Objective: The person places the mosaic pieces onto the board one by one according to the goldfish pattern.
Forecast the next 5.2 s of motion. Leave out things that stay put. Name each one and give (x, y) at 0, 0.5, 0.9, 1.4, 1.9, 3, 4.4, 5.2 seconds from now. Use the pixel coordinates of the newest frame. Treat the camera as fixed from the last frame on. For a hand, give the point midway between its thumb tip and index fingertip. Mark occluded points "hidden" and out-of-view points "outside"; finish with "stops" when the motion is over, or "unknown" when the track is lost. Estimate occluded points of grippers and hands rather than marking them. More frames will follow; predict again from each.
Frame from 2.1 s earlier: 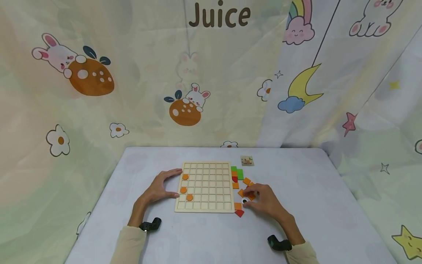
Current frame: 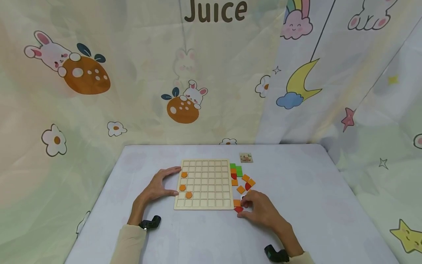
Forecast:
red quarter-circle mosaic piece: (239, 209) (240, 210) (238, 209) (232, 202) (222, 198) (202, 190) (198, 193) (197, 193)
right hand: (241, 213) (241, 214) (240, 213) (233, 205) (223, 202) (202, 193) (198, 197) (198, 196)

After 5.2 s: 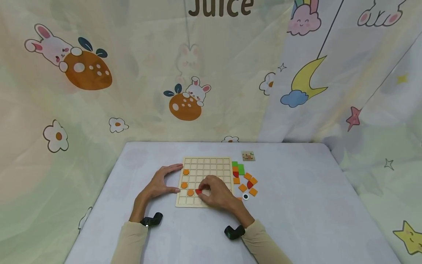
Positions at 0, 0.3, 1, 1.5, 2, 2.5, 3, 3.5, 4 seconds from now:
right hand: (200, 194) (200, 194) (202, 192) (220, 188) (239, 191) (246, 199) (246, 200) (245, 197) (244, 195)

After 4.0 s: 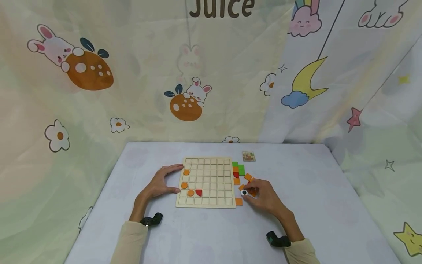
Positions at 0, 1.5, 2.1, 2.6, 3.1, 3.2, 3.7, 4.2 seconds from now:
white eye piece with black dot: (244, 192) (220, 187) (209, 186) (203, 185) (200, 185) stops
right hand: (244, 195) (220, 190) (209, 188) (202, 187) stops

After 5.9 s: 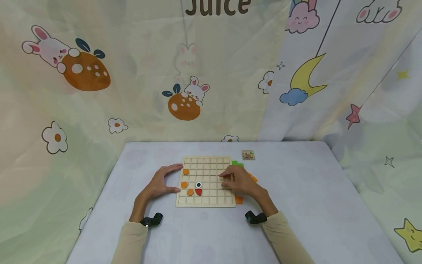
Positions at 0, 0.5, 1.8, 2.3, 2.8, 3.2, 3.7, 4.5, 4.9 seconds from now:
orange square mosaic piece: hidden hidden (243, 188) (244, 188) (241, 182) (235, 181) (228, 180) (217, 177) (211, 178)
right hand: (222, 182) (232, 183) (245, 189) (246, 190) (243, 185) (238, 185) (230, 183) (219, 180) (213, 180)

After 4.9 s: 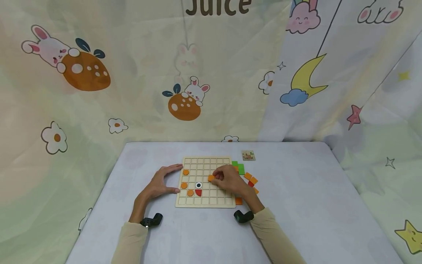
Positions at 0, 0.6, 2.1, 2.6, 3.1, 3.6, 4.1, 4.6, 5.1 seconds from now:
orange square mosaic piece: (211, 178) (204, 177) (199, 179) stops
right hand: (213, 181) (206, 180) (201, 179) (202, 179) (212, 176) (226, 176) (243, 181) (251, 188) (251, 187)

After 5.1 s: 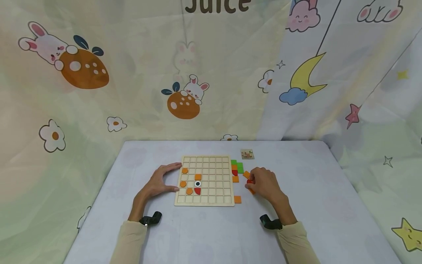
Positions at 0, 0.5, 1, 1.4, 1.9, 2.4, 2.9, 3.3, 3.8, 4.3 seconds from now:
red quarter-circle mosaic piece: (249, 182) (248, 180) (243, 173) (233, 169) (222, 168) (211, 167) (203, 168) (201, 169) stops
right hand: (250, 186) (251, 183) (244, 173) (237, 169) (225, 166) (214, 165) (206, 165) (203, 166) (201, 168) (200, 170)

